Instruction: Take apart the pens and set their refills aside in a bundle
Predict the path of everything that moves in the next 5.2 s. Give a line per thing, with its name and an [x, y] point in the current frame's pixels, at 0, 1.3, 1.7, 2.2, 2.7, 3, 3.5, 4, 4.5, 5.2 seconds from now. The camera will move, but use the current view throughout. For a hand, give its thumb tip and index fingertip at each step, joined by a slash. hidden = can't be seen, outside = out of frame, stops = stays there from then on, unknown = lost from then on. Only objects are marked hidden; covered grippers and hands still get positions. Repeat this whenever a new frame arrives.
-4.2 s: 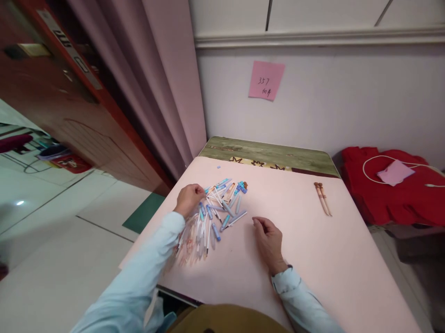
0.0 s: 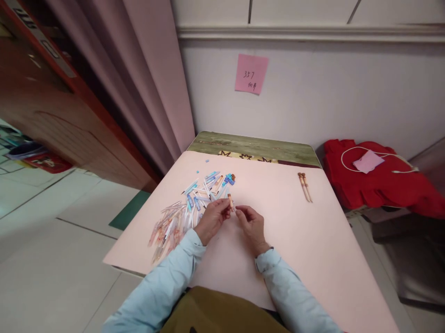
short peach pen grip section: [230, 202] [212, 211] [223, 223] [212, 224] [182, 215] [190, 224] [196, 227] [212, 233] [236, 204] [238, 200]
left hand: [231, 200]/[232, 205] [212, 208]/[215, 212] [223, 221]/[222, 217] [213, 224]/[211, 216] [181, 215]/[180, 210] [190, 222]/[190, 214] [204, 233]/[203, 221] [213, 244]/[214, 221] [200, 194]/[200, 195] [218, 184]/[217, 182]
right hand: [240, 211]/[237, 209] [227, 216]/[227, 219] [226, 229]/[228, 235] [229, 233]/[232, 239] [211, 194]/[214, 196] [209, 193]/[211, 195] [206, 219]/[211, 227] [212, 233]/[215, 241] [235, 204]/[235, 209] [238, 203]/[236, 207]

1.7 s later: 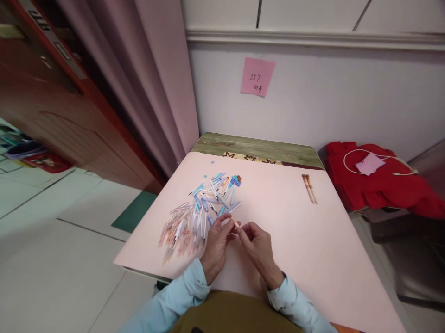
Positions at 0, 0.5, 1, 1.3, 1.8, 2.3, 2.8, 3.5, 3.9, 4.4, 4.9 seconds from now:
short peach pen grip section: [234, 223] [223, 224] [194, 215] [202, 224] [208, 227] [223, 233] [245, 204] [246, 201] [246, 201] [247, 202] [244, 211]
long peach pen barrel: hidden hidden hidden hidden hidden hidden hidden hidden hidden [224, 189] [221, 224]
left hand: [235, 221]/[232, 217] [226, 223]/[221, 216] [193, 215]/[191, 210] [203, 222]/[201, 214] [216, 233]/[214, 220] [225, 243]/[225, 221] [211, 194]/[210, 195] [225, 185]/[224, 183] [226, 186]/[222, 182] [225, 198]/[219, 206] [222, 228]/[222, 230]
right hand: [238, 228]/[239, 234] [240, 232]/[243, 239] [219, 194]/[221, 196] [216, 193]/[219, 195] [217, 219]/[221, 227] [223, 232]/[226, 240] [244, 205]/[243, 210] [246, 203]/[245, 207] [246, 203]/[245, 207] [247, 204]/[246, 210] [244, 211]/[244, 220]

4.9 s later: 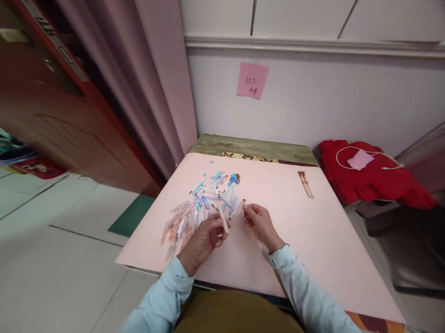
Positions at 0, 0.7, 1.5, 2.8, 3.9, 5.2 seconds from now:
short peach pen grip section: [244, 206] [249, 215] [265, 204] [252, 191] [232, 238] [237, 209]
long peach pen barrel: [222, 217] [235, 242] [281, 200] [258, 190] [252, 199] [252, 199]
left hand: [224, 221]/[224, 223] [239, 244]/[234, 248] [267, 209]/[263, 199] [251, 187]/[252, 184] [233, 230]/[235, 228] [233, 207]/[232, 203]
right hand: [244, 206]/[244, 215] [247, 224]/[248, 233] [285, 202]/[276, 203] [257, 192]/[260, 187] [243, 210]/[241, 211] [254, 207]/[253, 207]

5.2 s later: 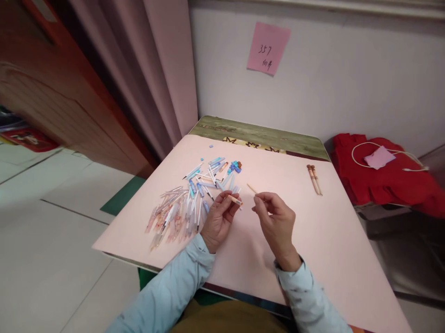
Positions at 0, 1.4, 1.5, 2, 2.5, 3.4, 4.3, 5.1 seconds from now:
short peach pen grip section: [235, 200] [240, 205] [235, 201] [229, 198] [241, 216] [236, 230] [232, 228] [238, 204]
left hand: [231, 198]/[230, 193] [237, 201]/[238, 196] [232, 199]/[233, 193] [227, 196]/[227, 191] [240, 211]/[241, 209] [230, 223]/[238, 220] [226, 223]/[234, 218] [236, 201]/[236, 198]
right hand: [256, 200]/[255, 200] [246, 207]/[252, 204] [253, 202]/[255, 203] [243, 209]/[241, 209] [244, 209]/[242, 207] [208, 175]/[209, 176] [204, 171]/[205, 174] [256, 212]/[254, 213]

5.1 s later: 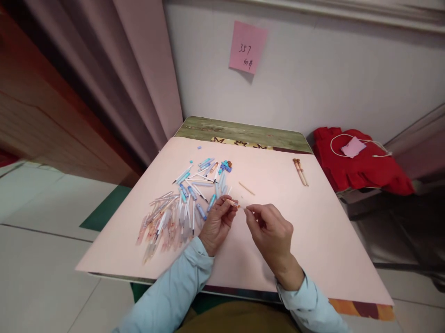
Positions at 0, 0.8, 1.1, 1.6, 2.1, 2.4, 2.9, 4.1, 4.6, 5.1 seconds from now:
short peach pen grip section: [232, 203] [227, 200] [237, 212] [244, 230] [240, 219] [234, 204] [231, 203] [237, 205] stops
long peach pen barrel: [247, 189] [247, 189] [247, 189] [247, 189] [247, 189] [247, 189] [247, 189] [258, 213] [264, 205] [247, 215]
white pen refill with dark tip: [230, 191] [230, 191] [230, 191] [219, 198] [231, 196] [252, 196] [255, 205] [255, 210] [267, 206] [253, 213]
left hand: [230, 201]/[229, 198] [225, 198]/[225, 195] [236, 206]/[236, 203] [242, 224]/[245, 220] [239, 212]/[243, 207] [232, 202]/[233, 199] [229, 201]/[230, 197] [235, 203]/[236, 198] stops
right hand: [250, 210]/[249, 211] [258, 197]/[256, 197] [252, 197]/[249, 198] [230, 197]/[226, 199] [243, 199]/[242, 201] [255, 208]/[254, 202] [262, 213]/[262, 217] [260, 217]/[263, 214] [262, 206]/[259, 213] [253, 215]/[247, 208]

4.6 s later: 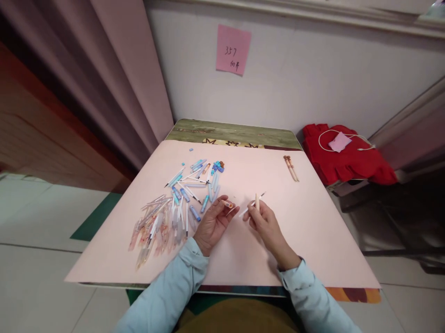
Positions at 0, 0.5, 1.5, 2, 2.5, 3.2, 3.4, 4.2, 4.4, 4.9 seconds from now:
long peach pen barrel: [257, 203] [241, 214] [262, 238] [260, 237] [259, 239] [253, 233] [251, 233] [271, 223] [269, 222] [266, 222]
white pen refill with dark tip: [253, 203] [240, 210] [242, 212] [242, 212] [241, 213] [240, 214] [240, 214] [250, 214] stops
left hand: [225, 203]/[226, 198] [226, 203]/[227, 199] [228, 201]/[226, 198] [228, 202]/[226, 198] [227, 201]/[226, 198] [228, 202]/[226, 198] [227, 201]/[225, 197] [231, 203]/[228, 199] [233, 205]/[230, 199] [234, 206]/[232, 200]
right hand: [252, 203]/[250, 211] [244, 212]/[238, 206] [262, 237]/[261, 239] [262, 238]/[261, 239] [261, 239]/[261, 242] [253, 234]/[253, 228] [249, 233]/[250, 237] [271, 225]/[269, 221] stops

